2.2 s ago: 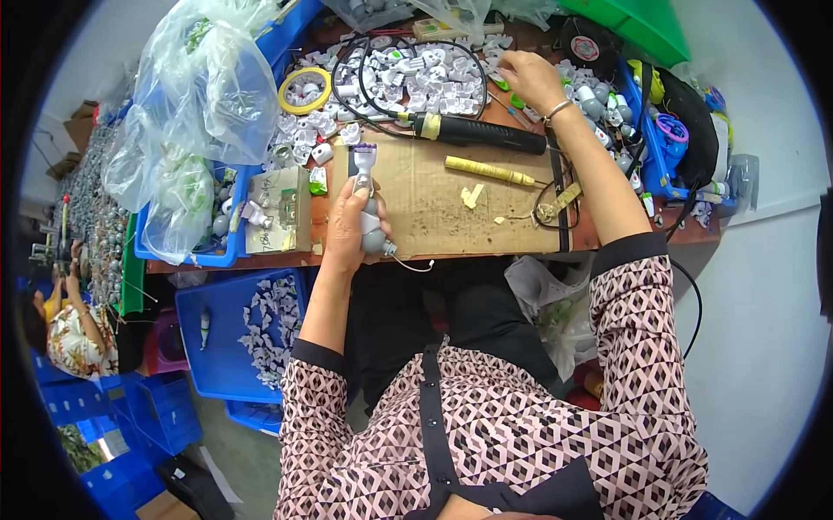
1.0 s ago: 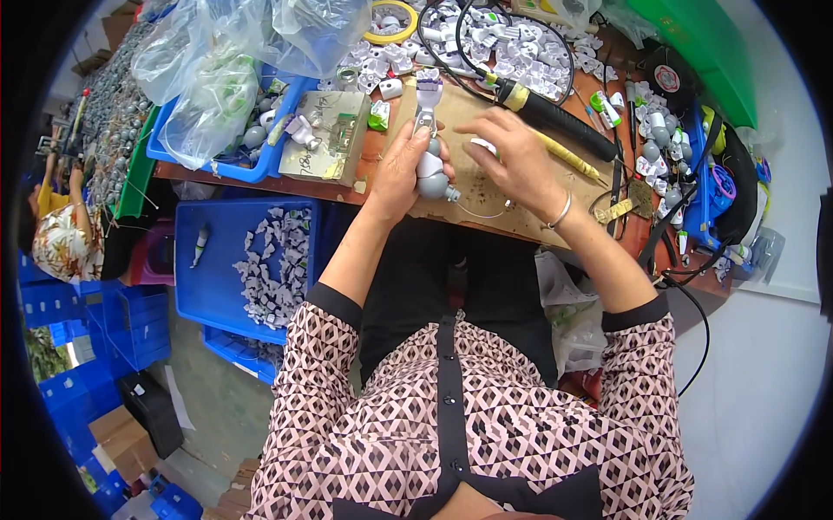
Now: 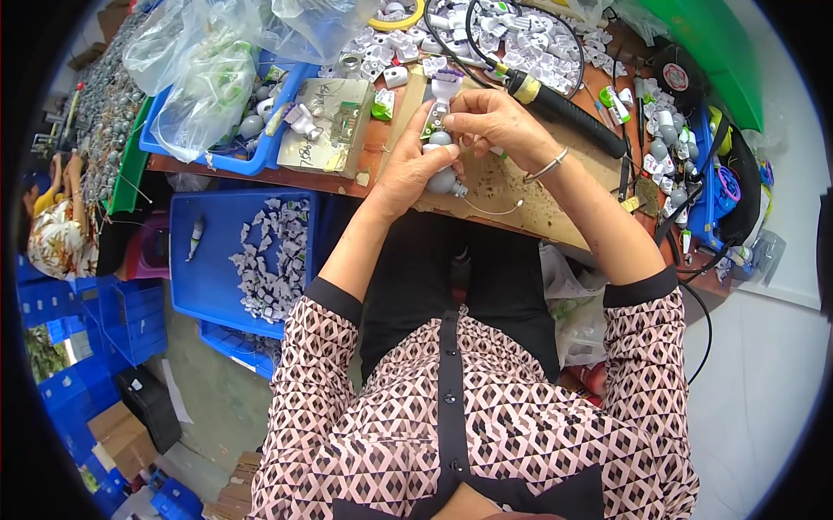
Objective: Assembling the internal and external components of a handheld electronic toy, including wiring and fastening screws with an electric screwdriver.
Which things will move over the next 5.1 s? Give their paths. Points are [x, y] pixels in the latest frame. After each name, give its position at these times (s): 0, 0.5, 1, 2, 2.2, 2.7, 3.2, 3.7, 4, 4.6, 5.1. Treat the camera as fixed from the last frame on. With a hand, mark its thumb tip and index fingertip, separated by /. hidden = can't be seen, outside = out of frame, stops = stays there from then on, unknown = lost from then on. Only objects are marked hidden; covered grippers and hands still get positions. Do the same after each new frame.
white and purple toy claw: [445, 86] [438, 84] [447, 84] [436, 86] [440, 85] [444, 88] [444, 86] [449, 93] [442, 92] [458, 101] [453, 104]
yellow tape-wrapped screwdriver: hidden hidden hidden [602, 147] [573, 170] [533, 159] [527, 155] [525, 167] [562, 173] [563, 185] [563, 185]
left hand: [454, 147]/[440, 103] [449, 145]/[442, 101] [452, 143]/[447, 101] [449, 147]/[444, 102] [451, 147]/[447, 103] [453, 149]/[449, 108] [454, 149]/[449, 105] [441, 132]/[453, 115] [433, 131]/[449, 117] [446, 138]/[461, 124] [449, 137]/[459, 121]
right hand: [442, 119]/[450, 126] [439, 117]/[446, 127] [464, 103]/[469, 98] [597, 159]/[599, 148] [541, 168]/[546, 151] [504, 156]/[505, 137] [497, 153]/[498, 136] [492, 165]/[494, 145] [557, 171]/[547, 154] [459, 136]/[466, 81] [454, 124]/[449, 74]

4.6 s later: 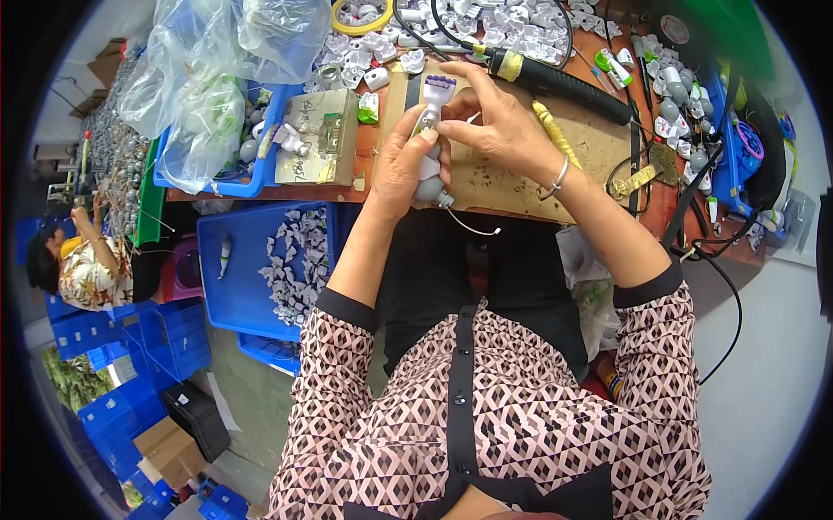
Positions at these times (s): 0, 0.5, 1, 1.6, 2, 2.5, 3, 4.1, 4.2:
gray and white toy arm with wire: [429, 166] [428, 165] [431, 162] [417, 157] [416, 156] [420, 157] [425, 162] [416, 164] [417, 164]
white and purple toy claw: [439, 91] [432, 95] [422, 78] [411, 63] hidden hidden hidden hidden hidden
left hand: [432, 131]/[447, 114] [434, 130]/[446, 111] [441, 137]/[443, 109] [418, 129]/[422, 100] [416, 128]/[421, 100] [422, 127]/[431, 111] [436, 131]/[442, 114] [413, 128]/[429, 124] [415, 128]/[430, 124]
right hand: [444, 127]/[442, 69] [436, 116]/[418, 66] [440, 101]/[412, 71] [425, 96]/[422, 82] [442, 96]/[434, 78] [429, 111]/[421, 104] [433, 112]/[431, 104] [433, 86]/[426, 71] [432, 89]/[426, 74]

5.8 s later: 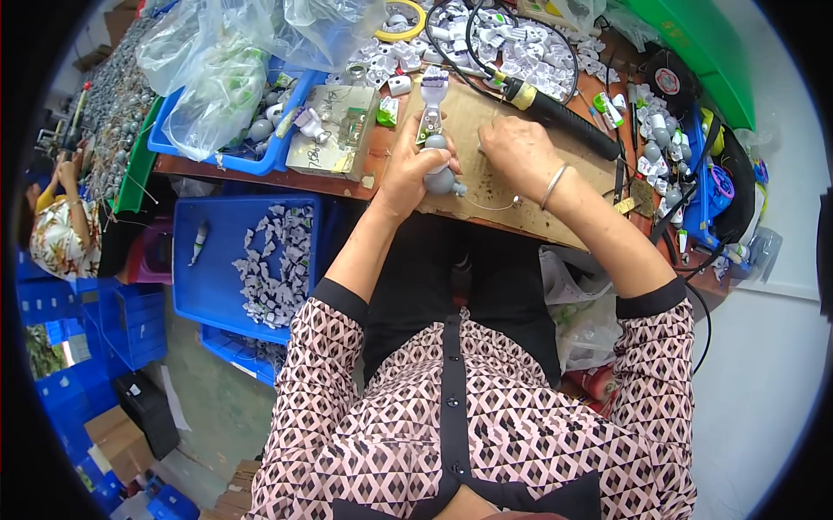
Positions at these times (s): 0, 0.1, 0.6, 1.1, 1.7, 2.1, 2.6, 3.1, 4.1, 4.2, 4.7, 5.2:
gray and white toy arm with wire: [437, 160] [439, 159] [448, 162] [453, 164] [460, 163] [457, 164] [438, 162] [454, 182] [434, 231] [429, 226] [431, 198] [451, 184]
white and purple toy claw: [433, 87] [435, 89] [453, 96] [455, 94] [463, 94] [471, 100] [511, 149] [522, 185] [468, 161] [449, 141] [494, 169] [515, 177]
white cover shell with green band: hidden [479, 132] [456, 136] [447, 137] [446, 139] [443, 139] [460, 155] [484, 182] [456, 197] [457, 195] [461, 185] [480, 184]
left hand: [442, 136]/[443, 116] [451, 144]/[445, 117] [463, 155]/[452, 118] [467, 160]/[445, 114] [475, 163]/[451, 111] [476, 164]/[442, 96] [462, 169]/[468, 143] [485, 191]/[470, 179] [454, 184]/[460, 206] [434, 168]/[457, 195] [472, 191]/[459, 183] [483, 200]/[467, 163]
right hand: [491, 144]/[499, 140] [487, 138]/[498, 131] [460, 133]/[459, 127] [454, 134]/[461, 127] [459, 133]/[464, 129] [449, 134]/[446, 120] [490, 158]/[500, 142] [499, 187]/[513, 170] [480, 166]/[478, 156] [511, 122]/[492, 123] [489, 170]/[479, 162] [493, 182]/[494, 171]

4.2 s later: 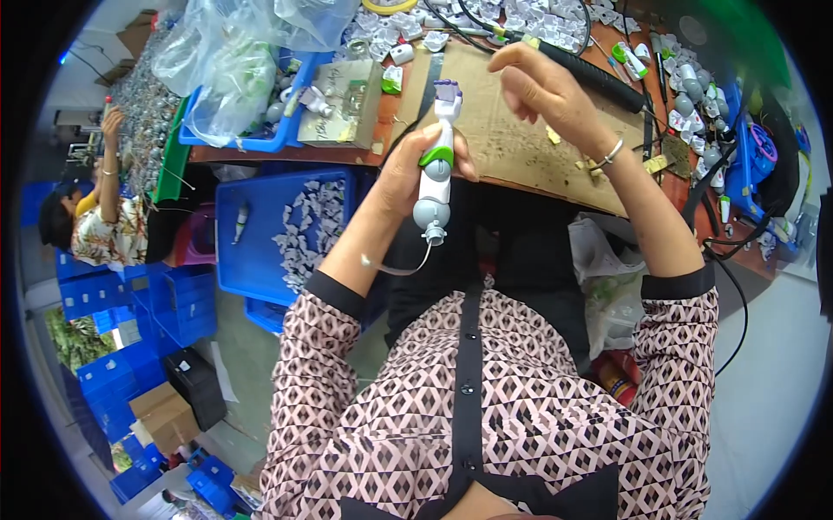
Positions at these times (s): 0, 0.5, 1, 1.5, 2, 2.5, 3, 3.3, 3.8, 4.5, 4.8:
gray and white toy arm with wire: [435, 186] [435, 158] [459, 143] [448, 148] [438, 147] [431, 182] [442, 136] [443, 132] [441, 133] [434, 132] [454, 123]
white and purple toy claw: [448, 99] [500, 124] [526, 132] [512, 127] [501, 127] [449, 93] [469, 67] [468, 74] [457, 74] [451, 71] [474, 56]
white cover shell with green band: [452, 150] [455, 141] [481, 138] [470, 138] [461, 139] [455, 123] [449, 108] [449, 107] [445, 105] [468, 87] [596, 37]
left hand: [435, 126]/[464, 153] [478, 148]/[469, 142] [492, 157]/[475, 121] [481, 152]/[470, 132] [472, 142]/[454, 134] [431, 118]/[462, 159] [458, 137]/[443, 85] [464, 138]/[441, 86] [458, 132]/[444, 105] [442, 118]/[445, 105] [459, 108]/[467, 96]
right hand: [504, 71]/[491, 77] [490, 124]/[481, 117] [502, 138]/[504, 127] [494, 140]/[497, 120] [483, 129]/[479, 128] [424, 87]/[436, 97] [483, 97]/[479, 69] [448, 120]/[450, 87] [431, 111]/[445, 97] [468, 80]/[463, 74] [589, 42]/[598, 27]

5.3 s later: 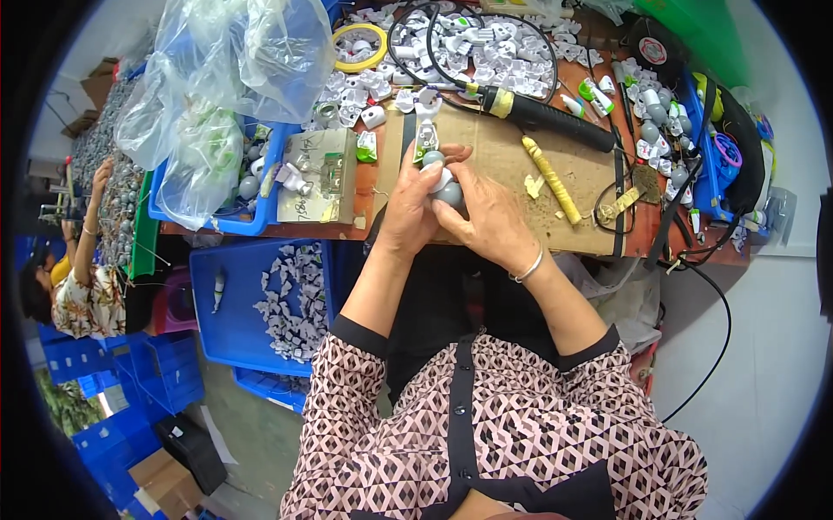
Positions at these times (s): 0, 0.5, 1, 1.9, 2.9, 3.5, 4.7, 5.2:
gray and white toy arm with wire: [441, 179] [449, 186] [450, 183] [465, 209] stops
white and purple toy claw: [427, 104] [416, 112] [404, 112] [459, 127] [466, 126] [507, 138] [493, 126] [508, 149]
left hand: [438, 166]/[441, 138] [443, 176]/[441, 136] [438, 171]/[440, 138] [462, 200]/[467, 144] [467, 202]/[481, 166] [466, 196]/[483, 171] [470, 196]/[479, 170] [463, 191]/[477, 169]
right hand: [439, 205]/[451, 173] [447, 212]/[458, 183] [530, 170]/[533, 155] [465, 169]/[464, 177] [458, 146]/[452, 135] [487, 147]/[483, 146] [480, 125]/[472, 125] [479, 156]/[478, 148]

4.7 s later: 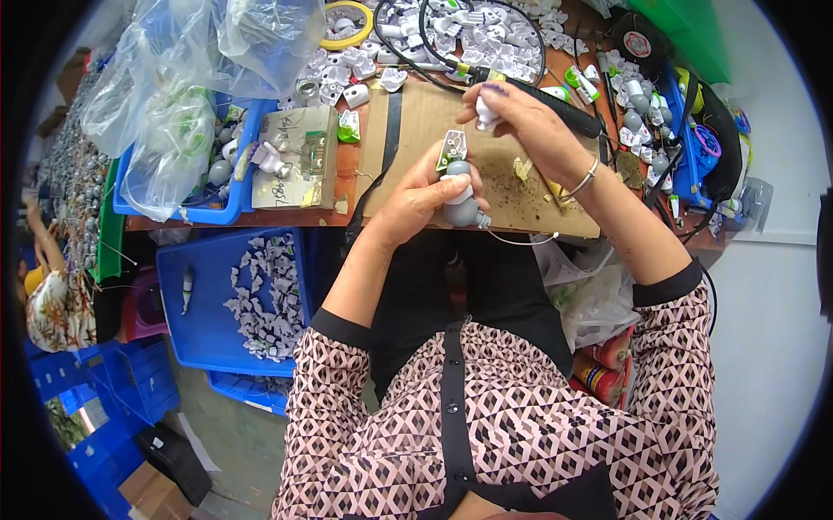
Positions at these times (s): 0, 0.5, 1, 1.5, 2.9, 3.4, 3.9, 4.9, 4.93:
gray and white toy arm with wire: [459, 191] [455, 190] [457, 192] [455, 195] [446, 197] [443, 197] [450, 197] [457, 202] [458, 202]
white and purple toy claw: [489, 107] [507, 130] hidden hidden [485, 138] [479, 139] [474, 140] [483, 124] [484, 125]
left hand: [466, 177]/[472, 151] [459, 171]/[470, 149] [464, 175]/[477, 151] [462, 179]/[478, 160] [455, 162]/[471, 162] [449, 159]/[472, 166] [458, 159]/[478, 161] [465, 162]/[477, 172] [466, 163]/[477, 171]
right hand: [477, 104]/[466, 105] [477, 136]/[475, 127] [475, 144]/[474, 138] [477, 148]/[475, 139] [462, 155]/[474, 153] [474, 152]/[470, 141] [477, 148]/[479, 136] [463, 145]/[466, 126] [463, 145]/[466, 126]

